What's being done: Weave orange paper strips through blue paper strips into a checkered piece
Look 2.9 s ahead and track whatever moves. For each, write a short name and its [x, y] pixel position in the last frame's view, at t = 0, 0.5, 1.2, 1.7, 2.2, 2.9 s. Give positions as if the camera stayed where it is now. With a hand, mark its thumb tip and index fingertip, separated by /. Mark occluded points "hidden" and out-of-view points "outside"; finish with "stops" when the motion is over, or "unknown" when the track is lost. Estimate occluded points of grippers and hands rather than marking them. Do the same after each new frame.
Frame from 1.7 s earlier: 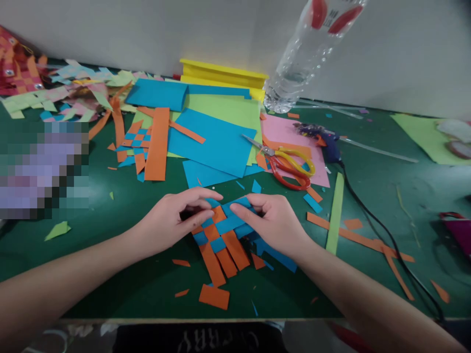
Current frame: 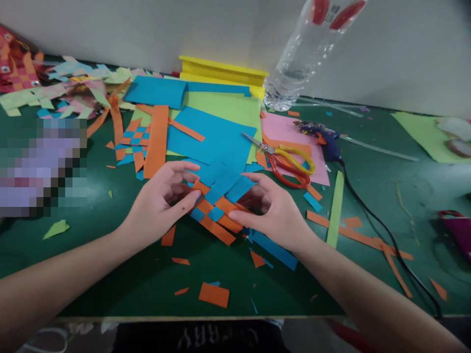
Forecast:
orange and blue woven paper piece: [217, 202] [213, 209] [204, 207] [205, 207] [197, 208] [192, 202]
left hand: [200, 192]/[197, 172] [212, 214]/[214, 203] [205, 207]/[206, 210] [206, 209]/[208, 211] [203, 199]/[199, 209] [198, 191]/[201, 195]
right hand: [228, 213]/[235, 178] [232, 213]/[237, 177] [231, 213]/[222, 211] [234, 211]/[224, 209] [226, 220]/[223, 218] [222, 224]/[231, 230]

